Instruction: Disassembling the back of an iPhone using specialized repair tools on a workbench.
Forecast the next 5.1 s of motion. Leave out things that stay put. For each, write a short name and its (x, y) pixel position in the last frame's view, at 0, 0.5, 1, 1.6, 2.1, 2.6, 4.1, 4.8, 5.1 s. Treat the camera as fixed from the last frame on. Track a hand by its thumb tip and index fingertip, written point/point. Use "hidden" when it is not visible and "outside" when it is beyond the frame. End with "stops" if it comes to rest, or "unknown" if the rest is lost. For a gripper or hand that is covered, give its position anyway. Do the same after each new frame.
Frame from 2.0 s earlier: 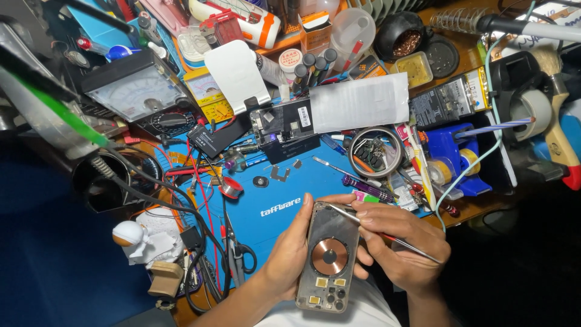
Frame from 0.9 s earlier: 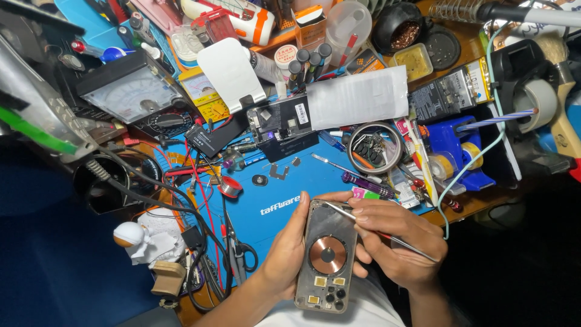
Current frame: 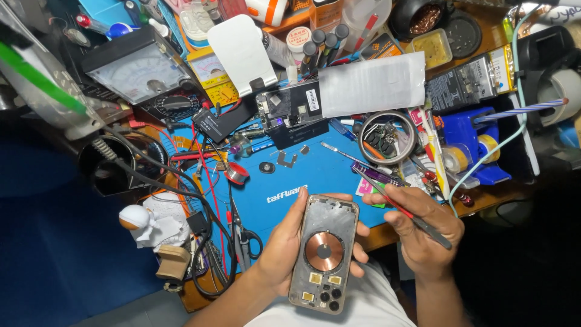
metal tweezers with red band: (402, 209) (403, 228) (394, 227) (398, 229) (399, 226) (401, 227) (393, 228) (359, 238) (357, 238)
left hand: (305, 189)/(355, 199) (307, 190)/(359, 197) (306, 190)/(359, 197) (306, 189)/(359, 194) (306, 187)/(360, 193) (308, 189)/(361, 195) (306, 192)/(358, 222) (311, 197)/(339, 214) (310, 197)/(339, 213)
right hand: (388, 212)/(387, 191) (378, 221)/(380, 214) (374, 218)/(376, 212) (374, 219)/(378, 212) (376, 216)/(377, 210) (377, 216)/(380, 213) (365, 226)/(372, 222) (338, 244)/(340, 235) (340, 244)/(340, 235)

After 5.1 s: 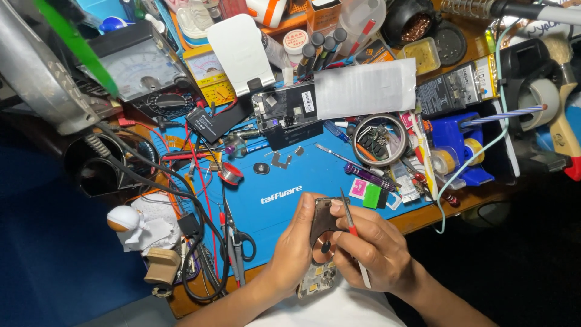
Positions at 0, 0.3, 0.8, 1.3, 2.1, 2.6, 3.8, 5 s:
metal tweezers with red band: (355, 237) (354, 238) (366, 234) (356, 238) (360, 237) (399, 218) (400, 223) (399, 223)
left hand: (308, 198)/(336, 214) (308, 198)/(339, 214) (310, 197)/(341, 211) (313, 199)/(338, 217) (312, 198)/(337, 217) (309, 193)/(367, 230) (309, 192)/(372, 229) (308, 194)/(372, 232)
right hand: (338, 244)/(338, 234) (336, 245)/(336, 234) (346, 237)/(345, 231) (340, 242)/(338, 234) (341, 241)/(338, 233) (377, 213)/(380, 204) (386, 221)/(395, 206) (382, 220)/(390, 206)

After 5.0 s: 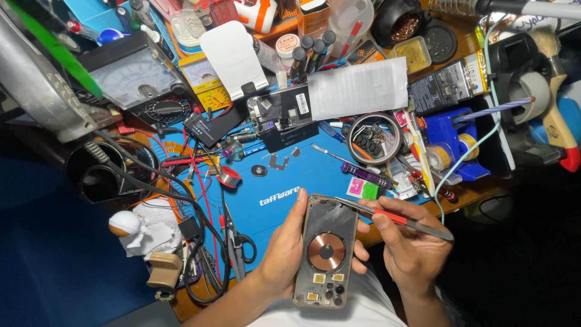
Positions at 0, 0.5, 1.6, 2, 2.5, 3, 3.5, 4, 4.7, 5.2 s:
iPhone back housing with copper coil: (326, 252) (326, 251) (326, 231) (330, 222) (338, 216) (359, 221) (345, 229) (341, 230) stops
metal tweezers with red band: (395, 218) (394, 216) (399, 193) (397, 189) (402, 188) (420, 194) (405, 210) stops
left hand: (304, 192)/(368, 228) (304, 191)/(368, 227) (304, 175)/(364, 212) (310, 168)/(369, 204) (315, 162)/(375, 194) (333, 168)/(393, 201) (325, 173)/(383, 212) (321, 173)/(380, 212) (318, 171)/(377, 210) (321, 174)/(376, 216)
right hand: (378, 216)/(386, 202) (376, 213)/(383, 201) (384, 193)/(386, 181) (381, 188)/(387, 180) (385, 185)/(386, 180) (399, 192)/(400, 185) (386, 205)/(388, 197) (382, 207)/(387, 200) stops

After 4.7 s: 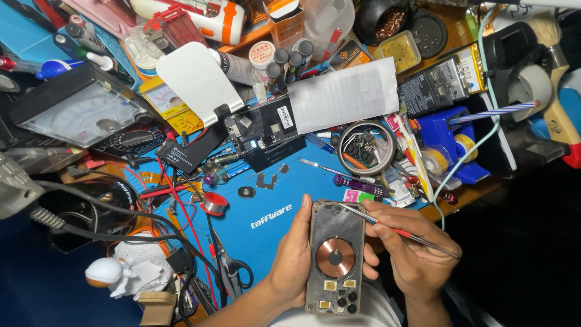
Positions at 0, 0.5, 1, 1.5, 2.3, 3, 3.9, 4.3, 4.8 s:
metal tweezers with red band: (399, 232) (399, 237) (396, 235) (392, 236) (393, 245) stops
left hand: (307, 196)/(374, 234) (311, 198)/(374, 240) (311, 197)/(373, 237) (324, 204)/(378, 244) (328, 203)/(378, 253) stops
right hand: (379, 224)/(381, 219) (378, 228)/(380, 225) (373, 227)/(376, 223) (367, 229)/(372, 223) (366, 239)/(370, 234) stops

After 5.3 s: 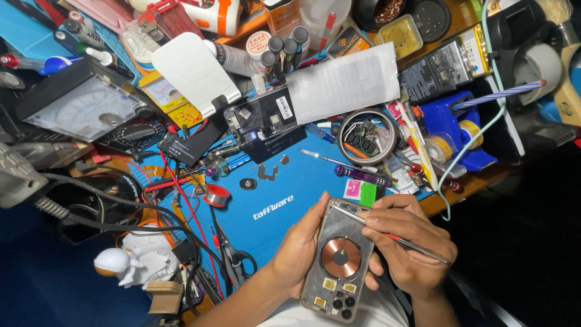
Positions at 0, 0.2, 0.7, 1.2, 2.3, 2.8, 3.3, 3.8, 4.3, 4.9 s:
metal tweezers with red band: (390, 235) (391, 241) (391, 240) (390, 239) (396, 242) (393, 244) stops
right hand: (368, 231)/(369, 223) (369, 234)/(370, 228) (368, 235)/(369, 229) (368, 234)/(369, 227) (371, 231)/(374, 228) (370, 232)/(371, 229) (369, 236)/(370, 232) stops

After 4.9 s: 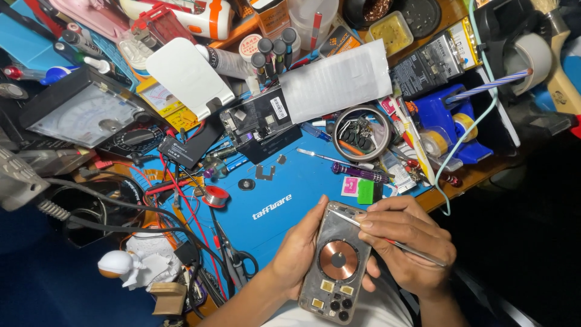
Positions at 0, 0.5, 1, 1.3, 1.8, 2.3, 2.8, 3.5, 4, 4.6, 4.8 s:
iPhone back housing with copper coil: (337, 262) (336, 267) (336, 270) (336, 270) (336, 271) (336, 268) (336, 265) (335, 261) (334, 256) (326, 250) (326, 251)
metal tweezers with red band: (388, 239) (404, 232) (401, 235) (400, 233) (402, 232) (402, 235) (397, 235) (388, 241) (390, 240) (411, 238) (400, 239)
left hand: (327, 198)/(377, 243) (332, 203)/(384, 257) (335, 205)/(384, 262) (336, 205)/(385, 262) (336, 206)/(384, 263) (333, 204)/(381, 259) (329, 201)/(379, 251) (323, 198)/(372, 253) (316, 197)/(368, 233) (297, 189)/(346, 190) (296, 191)/(345, 190)
right hand: (363, 234)/(363, 229) (374, 226)/(379, 221) (371, 231)/(373, 227) (372, 230)/(373, 227) (373, 231)/(375, 226) (372, 232)/(376, 226) (371, 227)/(374, 225) (363, 231)/(365, 225) (364, 228)/(366, 222) (390, 228)/(394, 222) (379, 231)/(384, 223)

